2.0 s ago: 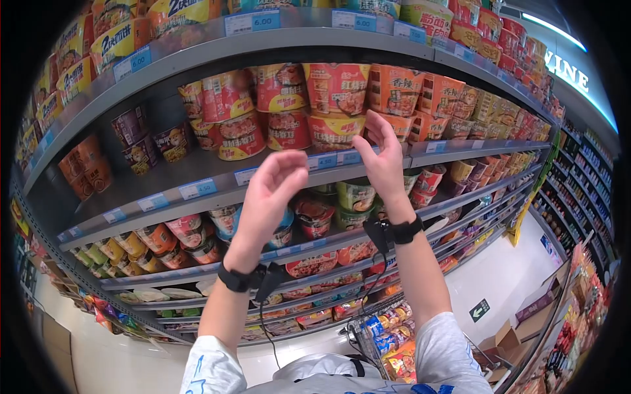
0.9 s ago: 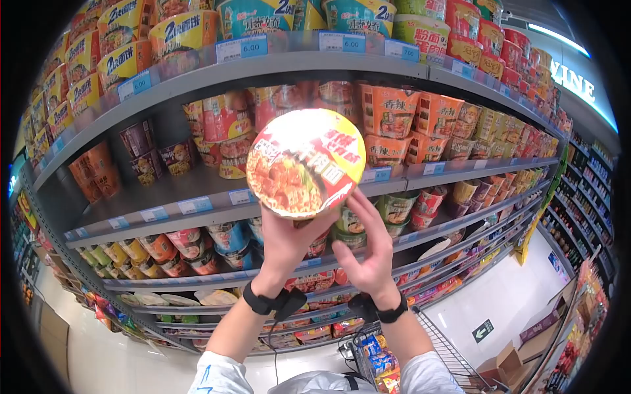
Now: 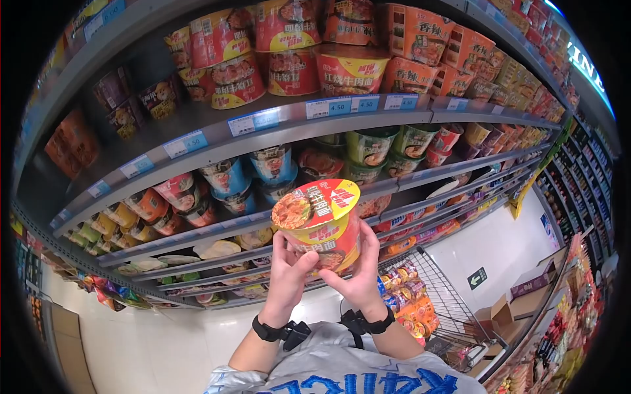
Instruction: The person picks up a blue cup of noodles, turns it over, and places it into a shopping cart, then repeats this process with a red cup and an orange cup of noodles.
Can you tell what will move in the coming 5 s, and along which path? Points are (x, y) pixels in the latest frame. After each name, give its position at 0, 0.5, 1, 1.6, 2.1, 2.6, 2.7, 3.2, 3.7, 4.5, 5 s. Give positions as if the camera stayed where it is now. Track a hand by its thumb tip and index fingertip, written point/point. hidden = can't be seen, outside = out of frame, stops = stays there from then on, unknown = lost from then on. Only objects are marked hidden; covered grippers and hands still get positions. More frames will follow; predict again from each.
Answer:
red and yellow noodle cup: (319, 225) (326, 234) (322, 231) (332, 244) (323, 236) (316, 242) (314, 238) (320, 237) (314, 237) (319, 239) (343, 243)
left hand: (311, 252)/(295, 224) (302, 259)/(303, 231) (306, 260)/(290, 231) (310, 269)/(312, 239) (299, 257)/(292, 234) (300, 262)/(299, 235) (301, 260)/(295, 233) (293, 257)/(289, 231) (292, 257)/(291, 236) (301, 263)/(295, 239) (323, 266)/(313, 240)
right hand: (322, 272)/(360, 223) (369, 260)/(354, 226) (340, 267)/(356, 220) (366, 259)/(348, 230) (351, 247)/(357, 221) (349, 256)/(352, 229) (340, 266)/(348, 227) (359, 258)/(350, 224) (358, 245)/(351, 225) (359, 240)/(348, 223) (381, 252)/(359, 229)

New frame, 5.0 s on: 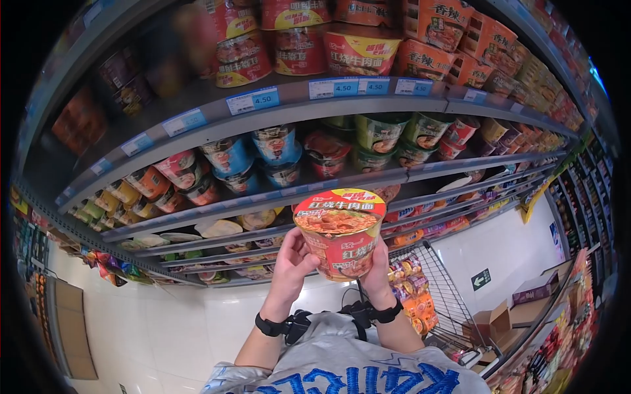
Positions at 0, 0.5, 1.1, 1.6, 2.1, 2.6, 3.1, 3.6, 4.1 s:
red and yellow noodle cup: (340, 232) (337, 230) (317, 236) (316, 229) (316, 218) (305, 209) (289, 237) (325, 256) (450, 289)
left hand: (316, 255)/(310, 227) (301, 244)/(293, 220) (303, 262)/(303, 229) (288, 261)/(285, 224) (292, 235)/(283, 209) (274, 224)/(278, 210) (264, 241)/(275, 235) (290, 243)/(304, 233) (423, 282)/(420, 267)
right hand: (380, 246)/(360, 219) (376, 228)/(369, 217) (353, 253)/(359, 217) (353, 258)/(353, 221) (349, 236)/(358, 208) (342, 229)/(342, 216) (309, 261)/(323, 250) (326, 295)/(357, 263) (434, 312)/(447, 295)

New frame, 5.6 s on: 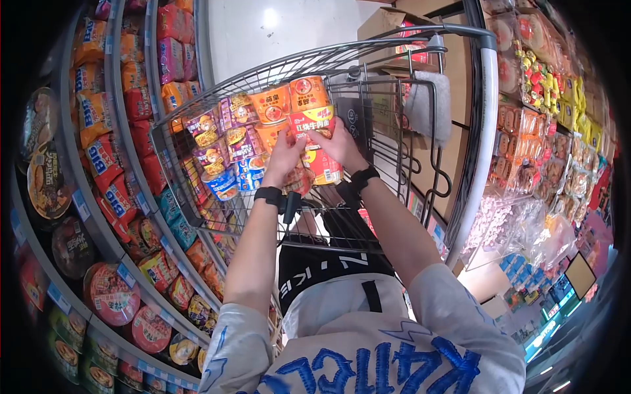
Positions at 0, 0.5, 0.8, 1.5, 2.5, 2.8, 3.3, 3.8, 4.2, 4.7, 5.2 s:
wire shopping cart: (315, 143) (315, 143) (315, 143) (315, 143) (291, 123) (285, 73) (272, 15) outside outside outside outside
left hand: (307, 135)/(295, 125) (310, 138)/(299, 127) (303, 139)/(297, 130) (259, 197)/(254, 184) (281, 241)/(253, 213) (265, 204)/(239, 165) (227, 132)/(200, 94) (158, 161)/(158, 141) (107, 134)/(115, 125) (40, 210)/(48, 196) unknown
right hand: (311, 134)/(333, 122) (315, 135)/(334, 124) (317, 138)/(334, 126) (304, 202)/(315, 171) (310, 235)/(319, 227) (293, 190)/(310, 182) (262, 104)/(287, 101) (254, 37)/(277, 33) (258, 15)/(277, 0) (254, 15)/outside unknown

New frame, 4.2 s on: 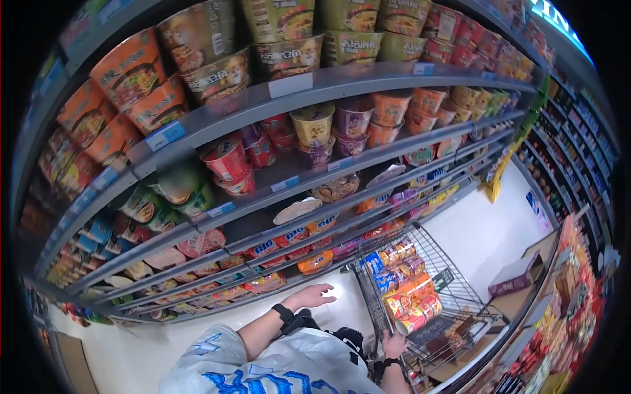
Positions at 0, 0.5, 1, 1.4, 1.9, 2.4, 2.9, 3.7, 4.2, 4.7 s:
red and yellow noodle cup: hidden (78, 172) (78, 172) (78, 172) (77, 171) (75, 169) (68, 168) (55, 183) (85, 228) (113, 238)
wire shopping cart: (419, 297) (420, 288) (373, 302) stops
left hand: (335, 299)/(333, 288) (323, 290)/(318, 276) (190, 260)/(183, 241) (75, 224)/(63, 214) (70, 192)/(57, 187) (65, 185)/(52, 177) (58, 186)/(50, 178) (46, 208)/(41, 195) (71, 259)/(71, 236) (96, 269)/(90, 244)
right hand: (386, 331)/(395, 331) (386, 326)/(407, 315) (256, 253)/(257, 239) (96, 225)/(93, 201) (72, 209)/(83, 166) (67, 206)/(78, 161) (61, 212)/(73, 163) (54, 234)/(56, 177) (89, 263)/(74, 222) (115, 273)/(122, 225)

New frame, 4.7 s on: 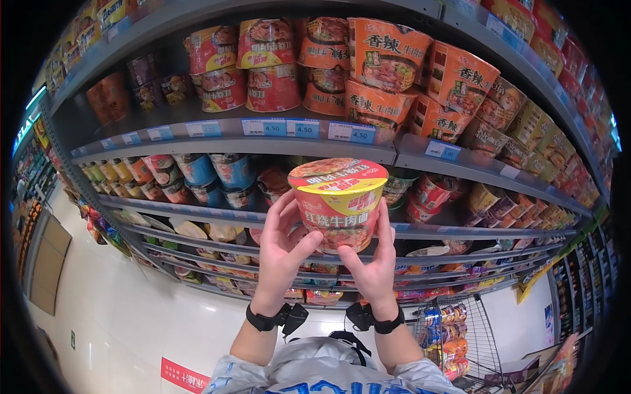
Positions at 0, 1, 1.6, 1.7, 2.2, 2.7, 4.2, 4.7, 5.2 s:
red and yellow noodle cup: (338, 205) (373, 237) (378, 237) (380, 237) (368, 237) (369, 243) (370, 240) (345, 244) (357, 240)
left hand: (319, 235)/(295, 190) (345, 258)/(342, 224) (353, 266)/(336, 224) (349, 269)/(332, 227) (349, 265)/(334, 225) (360, 270)/(342, 229) (332, 255)/(328, 223) (319, 267)/(317, 231) (316, 251)/(315, 227)
right hand: (341, 250)/(382, 202) (417, 266)/(414, 225) (412, 268)/(401, 227) (426, 260)/(395, 230) (409, 251)/(413, 229) (397, 284)/(406, 225) (410, 279)/(410, 232) (393, 269)/(384, 229) (398, 269)/(400, 242)

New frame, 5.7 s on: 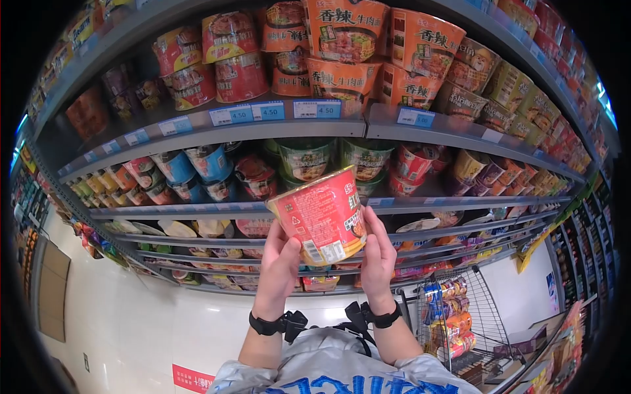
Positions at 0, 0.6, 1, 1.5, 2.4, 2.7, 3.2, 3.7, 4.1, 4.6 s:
red and yellow noodle cup: (320, 217) (332, 215) (324, 220) (332, 222) (330, 219) (338, 222) (407, 229) (488, 266) (500, 296) (491, 315)
left hand: (292, 240)/(294, 211) (300, 237)/(290, 209) (313, 247)/(296, 209) (303, 257)/(281, 216) (276, 240)/(285, 215) (293, 236)/(299, 218) (372, 239)/(368, 221) (486, 265)/(480, 251) (499, 295)/(496, 285) (490, 308)/(483, 306)
right hand: (370, 235)/(367, 209) (372, 251)/(368, 208) (365, 246)/(372, 207) (362, 247)/(375, 225) (359, 249)/(369, 217) (365, 247)/(374, 223) (423, 262)/(436, 232) (489, 284)/(494, 276) (501, 309)/(500, 307) (493, 322)/(493, 323)

